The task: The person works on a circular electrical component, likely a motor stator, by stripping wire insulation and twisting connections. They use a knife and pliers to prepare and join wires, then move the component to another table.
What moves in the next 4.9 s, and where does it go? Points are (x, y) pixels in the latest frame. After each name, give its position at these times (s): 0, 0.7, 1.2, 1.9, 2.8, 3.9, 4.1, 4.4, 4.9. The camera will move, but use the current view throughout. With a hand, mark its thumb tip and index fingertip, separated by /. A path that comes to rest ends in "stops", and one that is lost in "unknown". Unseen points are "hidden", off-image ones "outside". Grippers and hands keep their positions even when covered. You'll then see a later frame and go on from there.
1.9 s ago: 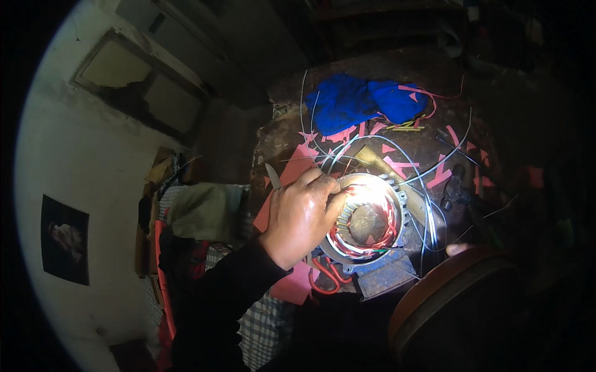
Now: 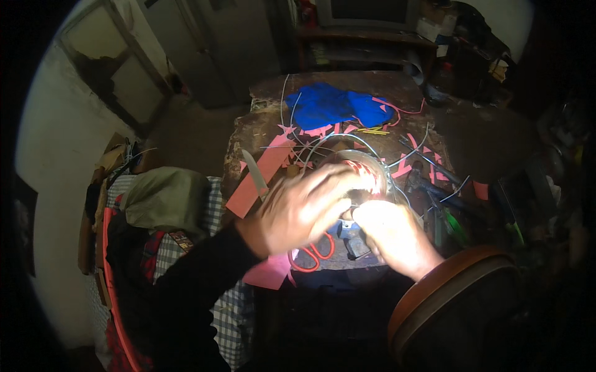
slim steel surgical scissors: (402, 235) (402, 235) (402, 235) (402, 235) (402, 246) (424, 282) (426, 284) (426, 279) (409, 247)
white insulating sleeve piece: hidden (396, 235) (396, 235) (396, 235) (385, 279) (377, 284) (380, 282) (380, 276) (407, 266)
left hand: (345, 207)/(358, 180) (343, 192)/(354, 183) (342, 190)/(353, 181) (346, 266)/(356, 242) (388, 265)/(394, 264) (387, 258)/(392, 259) (392, 260)/(398, 256) (389, 262)/(400, 255) (397, 251)/(401, 248)
right hand: (360, 218)/(355, 228) (438, 215)/(425, 223) (462, 244)/(457, 243) (411, 242)/(415, 243) (407, 261)/(414, 255) (437, 320)/(438, 306) (436, 319)/(438, 306) (438, 316)/(443, 303) (414, 260)/(421, 250)

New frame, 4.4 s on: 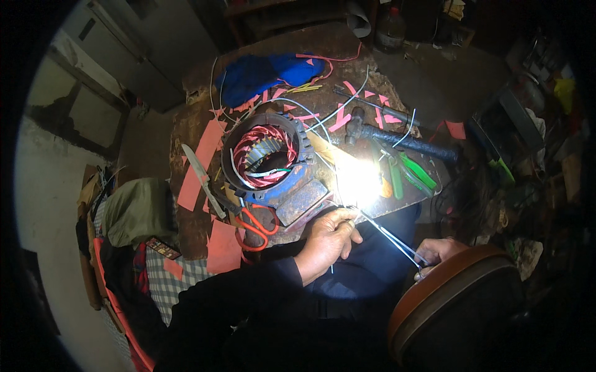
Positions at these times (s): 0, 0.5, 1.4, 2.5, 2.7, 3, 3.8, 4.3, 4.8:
slim steel surgical scissors: (393, 239) (367, 204) (333, 192) stops
white insulating sleeve piece: (335, 244) (335, 234) (392, 171) (478, 139) (474, 145) (461, 146) (355, 119) (283, 103) (242, 119)
left hand: (348, 225)/(360, 215) (330, 216)/(334, 211) (282, 164)/(282, 139) (328, 172)/(335, 145) (328, 173)/(334, 145) (326, 173)/(339, 146) (275, 153)/(285, 135) (250, 143)/(258, 126) (255, 142)/(261, 129)
right hand: (417, 279)/(422, 263) (379, 219)/(383, 205) (377, 227)/(373, 195) (417, 146)/(414, 138) (410, 154)/(402, 148) (399, 152)/(392, 142) (288, 140)/(287, 133) (251, 143)/(257, 138) (257, 114)/(254, 111)

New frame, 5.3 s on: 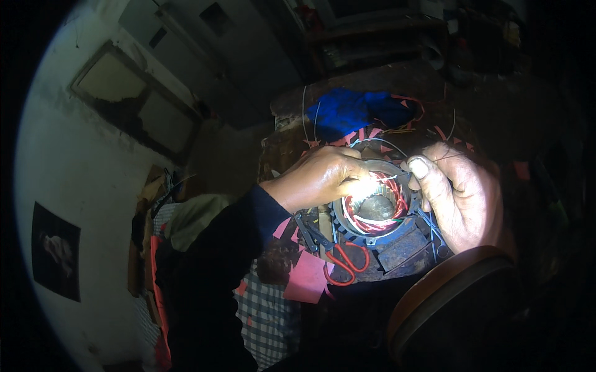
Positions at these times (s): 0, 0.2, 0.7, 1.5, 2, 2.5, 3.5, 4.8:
white insulating sleeve piece: (382, 180) (383, 184) (378, 194) (368, 210) (342, 200) stops
left hand: (362, 190)/(368, 181) (366, 194)/(375, 185) (352, 193)/(361, 185) (357, 210)/(360, 198) (414, 213)/(416, 207) (410, 220)/(413, 214) (417, 225)/(420, 217) (418, 219)/(416, 214)
right hand: (415, 161)/(407, 166) (416, 160)/(409, 168) (428, 166)/(418, 183) (419, 222)/(418, 211) (439, 211)/(442, 203) (494, 225)/(495, 217) (474, 228)/(481, 226) (432, 213)/(436, 209)

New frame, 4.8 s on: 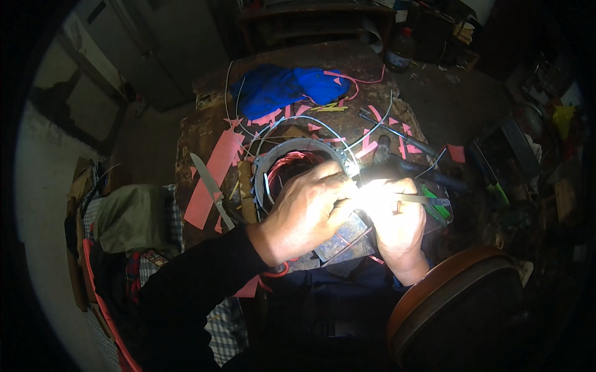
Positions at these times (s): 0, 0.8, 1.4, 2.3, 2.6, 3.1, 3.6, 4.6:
red-handled scissors: (274, 269) (274, 269) (274, 269) (262, 284) (263, 275) (479, 235) (384, 231) (376, 219)
thin flat metal blade: (417, 199) (425, 183) (420, 191) hidden hidden hidden hidden hidden
right hand: (371, 196)/(375, 192) (396, 180)/(400, 181) (427, 201)/(431, 193) (280, 264)/(275, 246) (282, 265)/(277, 245) (442, 292)/(449, 252) (379, 231)/(386, 203) (360, 232)/(375, 218)

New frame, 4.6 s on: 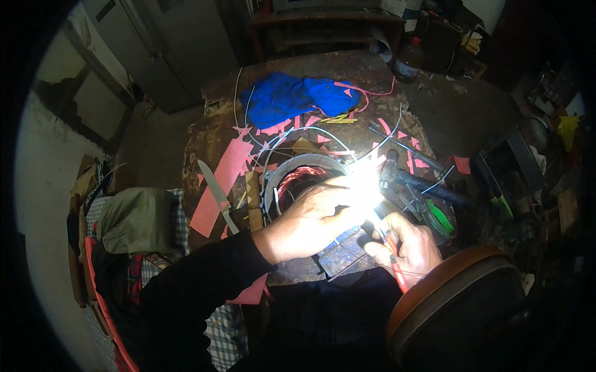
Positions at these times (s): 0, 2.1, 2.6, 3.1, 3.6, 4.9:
red-handled scissors: (386, 240) (392, 246) (390, 252) (422, 224) (403, 235) (392, 244)
right hand: (366, 247)/(382, 233) (372, 248)/(388, 241) (369, 246)/(392, 230) (404, 221)/(419, 214) (387, 232)/(410, 222) (375, 245)/(401, 226)

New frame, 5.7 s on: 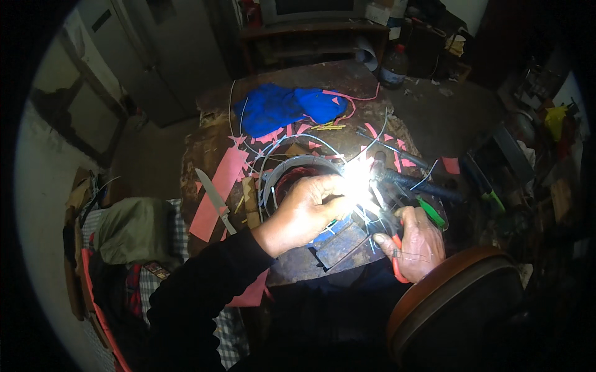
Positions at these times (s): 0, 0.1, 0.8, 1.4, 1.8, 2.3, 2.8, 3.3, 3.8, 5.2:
red-handled scissors: (394, 237) (390, 237) (394, 223) (433, 193) (383, 154) stops
thin flat metal blade: hidden hidden hidden hidden hidden hidden (409, 187) (390, 192) (375, 194) (380, 200)
left hand: (353, 205)/(360, 196) (352, 203)/(359, 198) (351, 203)/(360, 192) (350, 208)/(363, 199) (352, 210)/(362, 208) (344, 213)/(353, 199) (346, 215)/(351, 208) (351, 220)/(350, 214) (349, 218)/(358, 204) (350, 222)/(349, 215)
right hand: (385, 237)/(406, 217) (376, 241)/(397, 217) (380, 224)/(402, 208) (422, 201)/(438, 193) (386, 157)/(390, 147) (398, 211)/(402, 206) (422, 205)/(425, 200) (398, 189)/(399, 181) (378, 211)/(369, 203) (384, 211)/(380, 201)

